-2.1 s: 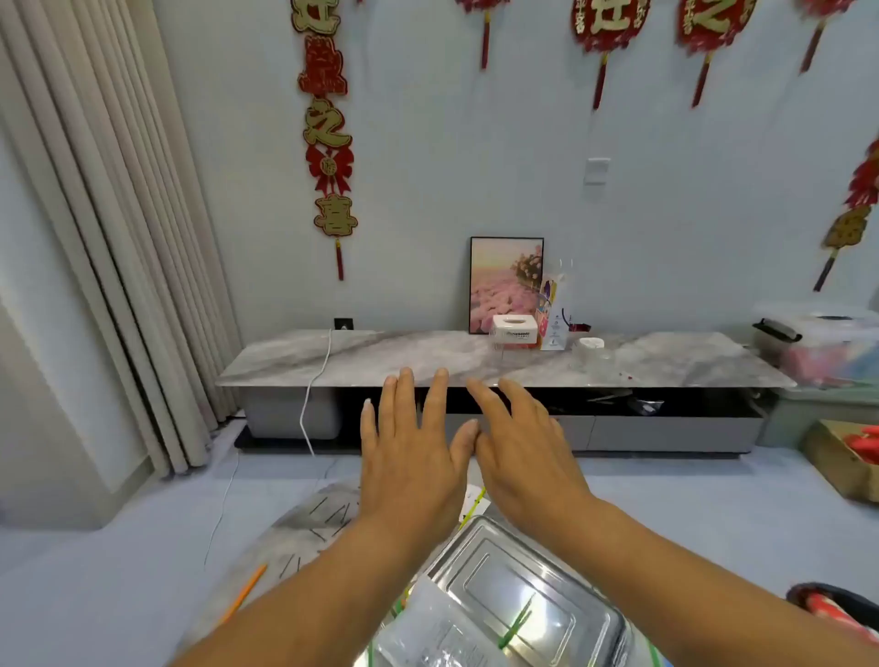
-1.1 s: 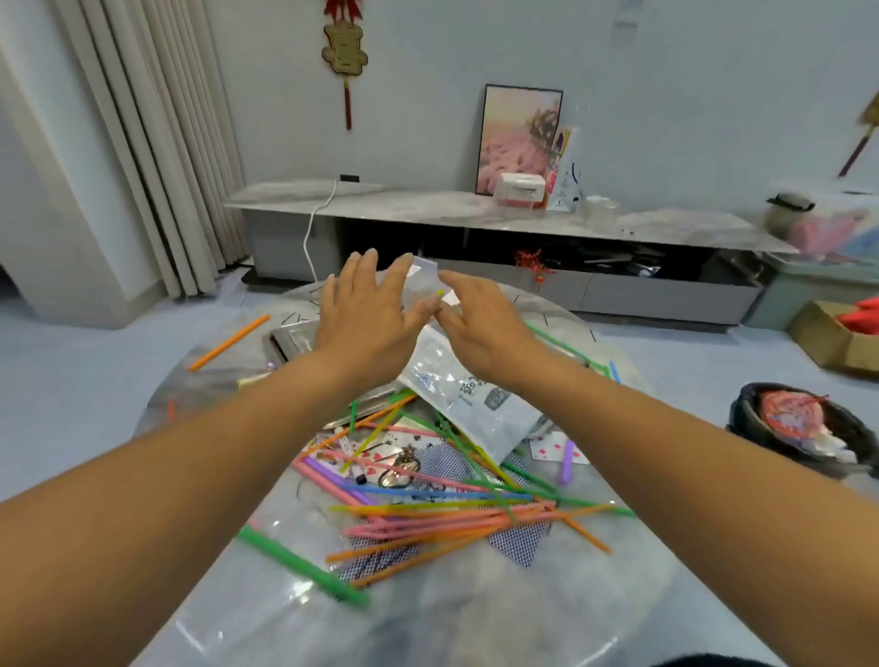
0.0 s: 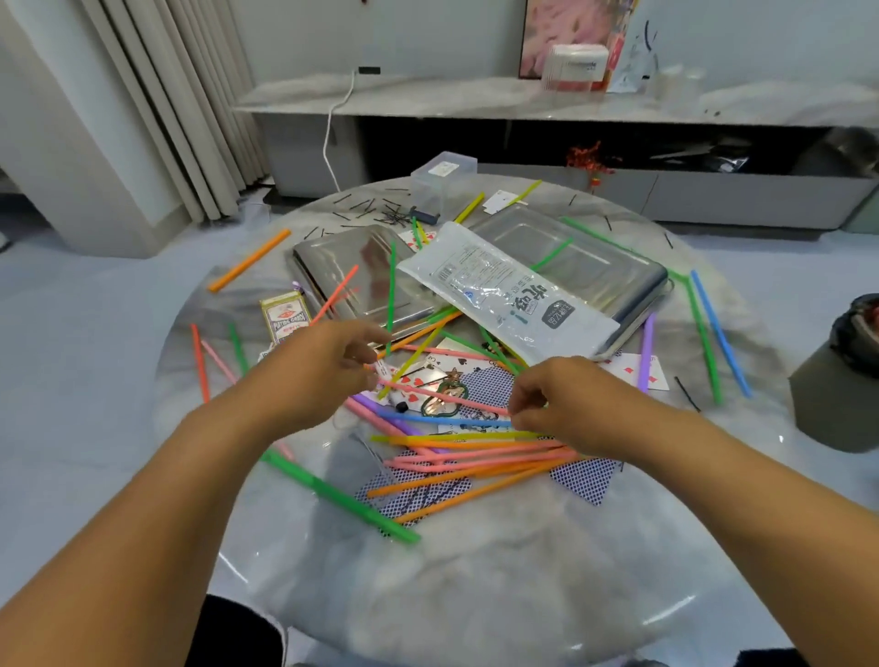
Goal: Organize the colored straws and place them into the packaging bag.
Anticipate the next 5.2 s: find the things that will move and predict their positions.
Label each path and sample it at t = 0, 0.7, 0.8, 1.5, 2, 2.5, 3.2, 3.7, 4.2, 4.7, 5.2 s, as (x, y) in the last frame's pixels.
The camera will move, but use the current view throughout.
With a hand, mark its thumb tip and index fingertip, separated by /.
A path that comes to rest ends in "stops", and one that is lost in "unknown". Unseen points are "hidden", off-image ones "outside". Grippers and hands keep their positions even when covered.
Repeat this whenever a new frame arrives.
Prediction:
white plastic packaging bag: (508, 296) (503, 296) (502, 297) (393, 257) (411, 333) (388, 330) (390, 364) (369, 334) stops
bunch of mostly pink and orange straws: (217, 369) (217, 369) (217, 369) (217, 369) (221, 398) (253, 389) (261, 361) (264, 345) (269, 327) (484, 306) (566, 299)
thick green straw: (341, 495) (341, 495) (341, 495) (341, 495) (341, 495) (341, 495) (341, 495) (308, 559) (465, 297) (484, 317) (512, 347)
left hand: (374, 379)/(392, 338) (422, 392)/(439, 359) (428, 394)/(445, 359) (306, 316)/(309, 306) (257, 374)/(219, 342) (267, 405)/(235, 395) (263, 397)/(260, 391) unknown
right hand: (512, 418)/(510, 417) (573, 341)/(587, 350) (566, 344)/(582, 351) (484, 328)/(484, 339) (517, 371)/(504, 380) (489, 376)/(477, 388) (477, 401)/(481, 408) (315, 606)/(342, 564) (484, 337)/(499, 358) (455, 261)/(437, 294) (525, 279)/(513, 309)

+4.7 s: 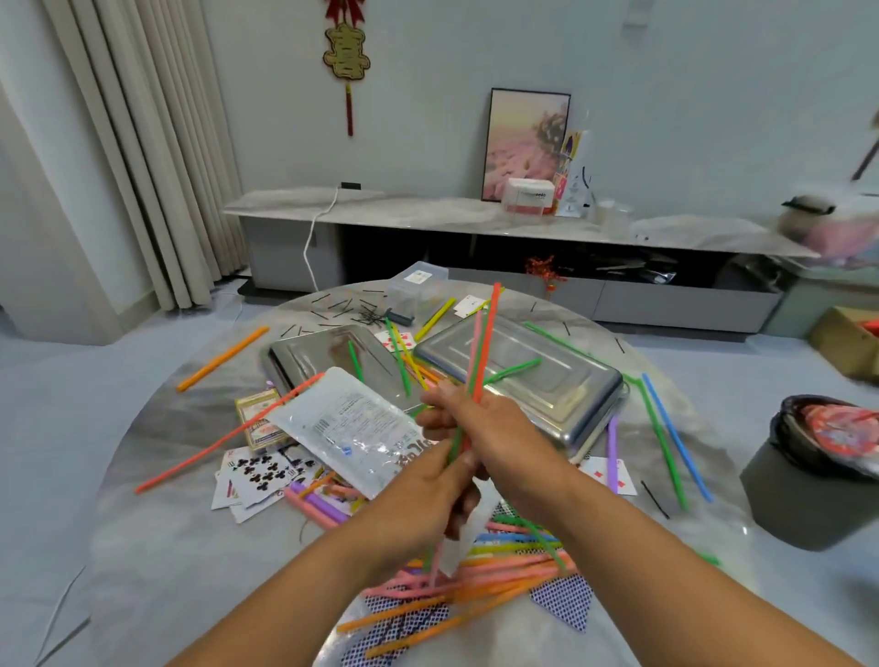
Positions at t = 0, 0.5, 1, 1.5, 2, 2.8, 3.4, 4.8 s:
bunch of mostly pink and orange straws: (464, 419) (541, 417) (427, 472) (379, 479) (355, 447) (450, 430) (355, 405) (429, 446)
thick green straw: (466, 433) (497, 471) (497, 471) (497, 471) hidden hidden hidden hidden
left hand: (478, 444)/(485, 478) (402, 570)/(397, 536) (440, 422)/(480, 446) (405, 384)/(415, 422) (383, 344)/(377, 388) (472, 389)/(488, 414) (374, 351)/(389, 371) (460, 401)/(467, 432)
right hand: (439, 380)/(421, 408) (504, 399)/(493, 427) (439, 505)/(428, 506) (503, 577)/(475, 552) (491, 469)/(499, 471) (436, 487)/(437, 451) (517, 564)/(504, 537) (521, 564)/(527, 563)

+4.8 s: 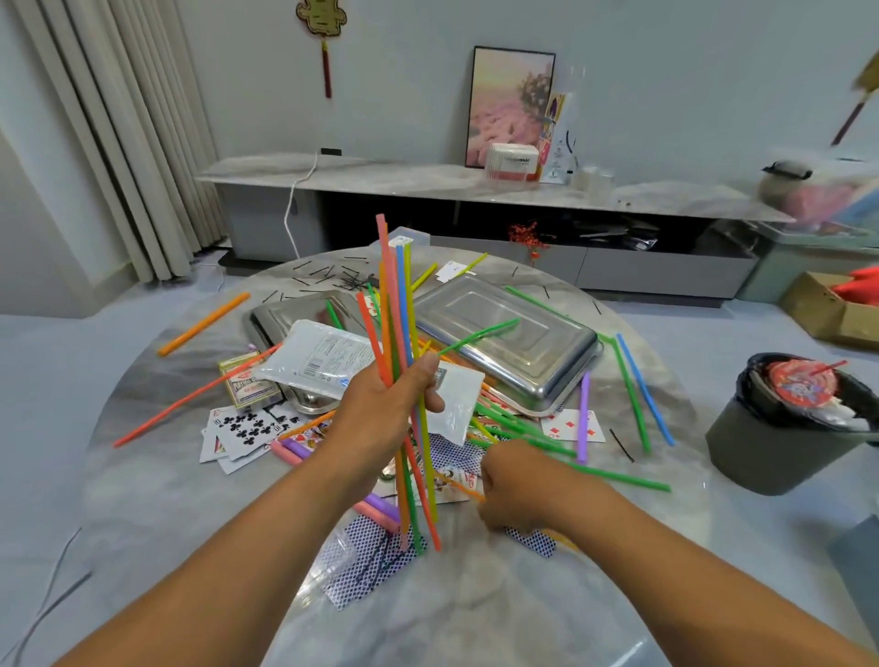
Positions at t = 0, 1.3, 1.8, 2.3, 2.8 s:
bunch of mostly pink and orange straws: (402, 392) (381, 397) (396, 433) (410, 462) (409, 427)
left hand: (429, 347)/(438, 377) (411, 336)/(401, 377) (421, 364)/(425, 390) (431, 389)/(442, 408) (438, 360)/(441, 388)
right hand: (490, 499)/(496, 499) (488, 447)/(502, 414) (495, 441)/(500, 423) (506, 383)/(504, 398) (449, 377)/(443, 403)

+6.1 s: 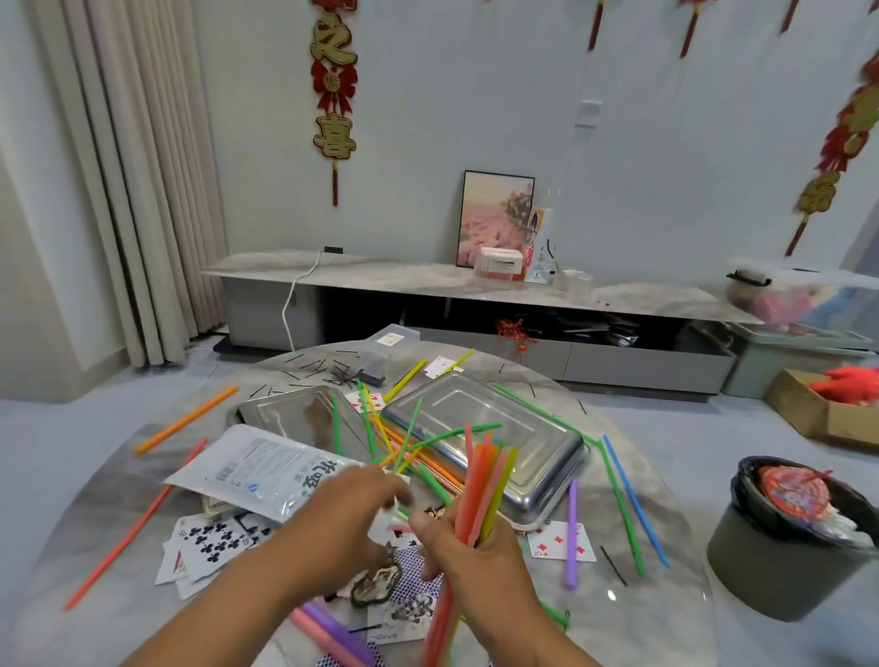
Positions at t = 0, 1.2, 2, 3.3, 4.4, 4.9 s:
white plastic packaging bag: (282, 476) (324, 471) (436, 444) (324, 600) (336, 616) (336, 616)
bunch of mostly pink and orange straws: (464, 536) (520, 449) (537, 377) hidden hidden hidden
thin coral red straw: (135, 527) (135, 527) (135, 527) (135, 527) (240, 423) (339, 439)
playing card box: (221, 486) (221, 486) (221, 486) (221, 486) (221, 486) (248, 481)
left hand: (422, 571)/(452, 522) (425, 513)/(440, 411) (484, 495)/(470, 374) (326, 480)/(315, 438) (219, 461)/(220, 453) (328, 450)/(323, 459)
right hand: (413, 514)/(431, 547) (485, 405)/(487, 445) (447, 379)/(438, 374) (436, 586)/(438, 542) (446, 518)/(434, 516) (446, 520)/(434, 519)

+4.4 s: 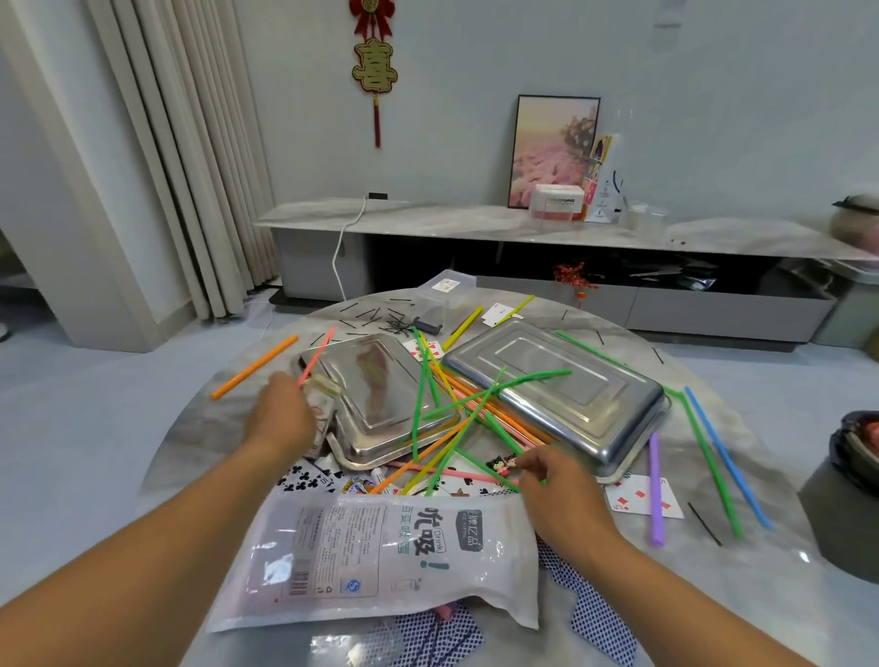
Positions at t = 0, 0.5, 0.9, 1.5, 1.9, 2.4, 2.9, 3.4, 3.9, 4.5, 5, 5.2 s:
bunch of green, orange and yellow straws: hidden hidden (441, 418) (448, 379) (423, 405) (426, 403) (450, 451) (503, 460) (517, 440) (541, 437) (514, 423) (520, 411)
thin coral red straw: (308, 369) (408, 386) (438, 413) (459, 374) (428, 397) (429, 401) (448, 443) (497, 459) (513, 425) (549, 429) (512, 415) (521, 403)
thin green bendy straw: (497, 389) (497, 389) (497, 389) (507, 362) (480, 362) (453, 355) (459, 363) (466, 383) (492, 352) (532, 339) (565, 308) (522, 328)
left hand: (290, 407)/(290, 398) (394, 397)/(390, 406) (450, 442)/(427, 420) (451, 385)/(437, 400) (437, 396)/(442, 409) (440, 386)/(446, 388) (464, 420)/(483, 433) (514, 426)/(530, 444) (536, 423)/(545, 417) (567, 439)/(582, 432) (530, 410)/(543, 401) (541, 399)/(553, 386)
right hand: (522, 469)/(510, 466) (522, 471)/(510, 469) (528, 466)/(512, 458) (564, 451)/(543, 442) (532, 443)/(530, 427) (529, 446)/(527, 442) (576, 437)/(567, 433) (528, 505)/(540, 523) (620, 401)/(594, 387) (610, 417)/(592, 334) (600, 390)/(666, 313) (557, 405)/(545, 418)

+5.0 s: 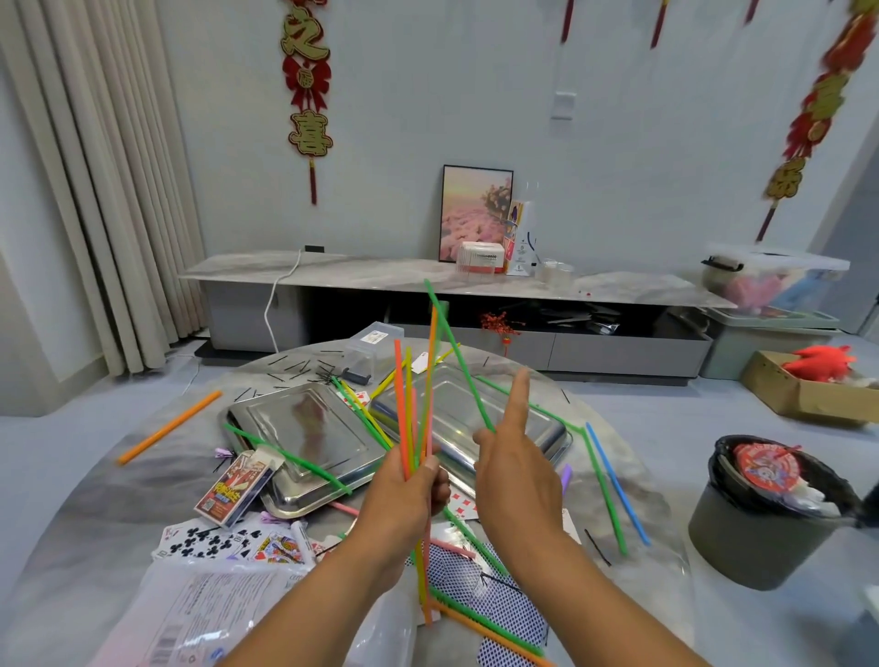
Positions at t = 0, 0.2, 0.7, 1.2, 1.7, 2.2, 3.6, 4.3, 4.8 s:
bunch of green, orange and yellow straws: (418, 468) (422, 456) (440, 459) (453, 510) (381, 481) (370, 479) (377, 483) (394, 499) (367, 485)
thin green bendy straw: (463, 362) (429, 380) (455, 417) hidden hidden hidden hidden hidden hidden
left hand: (431, 455)/(443, 445) (439, 444)/(450, 432) (461, 461)/(473, 432) (469, 505)/(488, 485) (394, 435)/(406, 421) (367, 417)/(381, 423) (377, 434)/(385, 431) (401, 449)/(405, 444) (388, 442)/(382, 432)
right hand: (488, 433)/(531, 366) (454, 449)/(445, 461) (428, 487)/(435, 410) (408, 455)/(446, 372) (472, 642)/(486, 603) (484, 590)/(491, 583) (478, 532)/(481, 526) (429, 520)/(437, 517) (437, 547)/(433, 535)

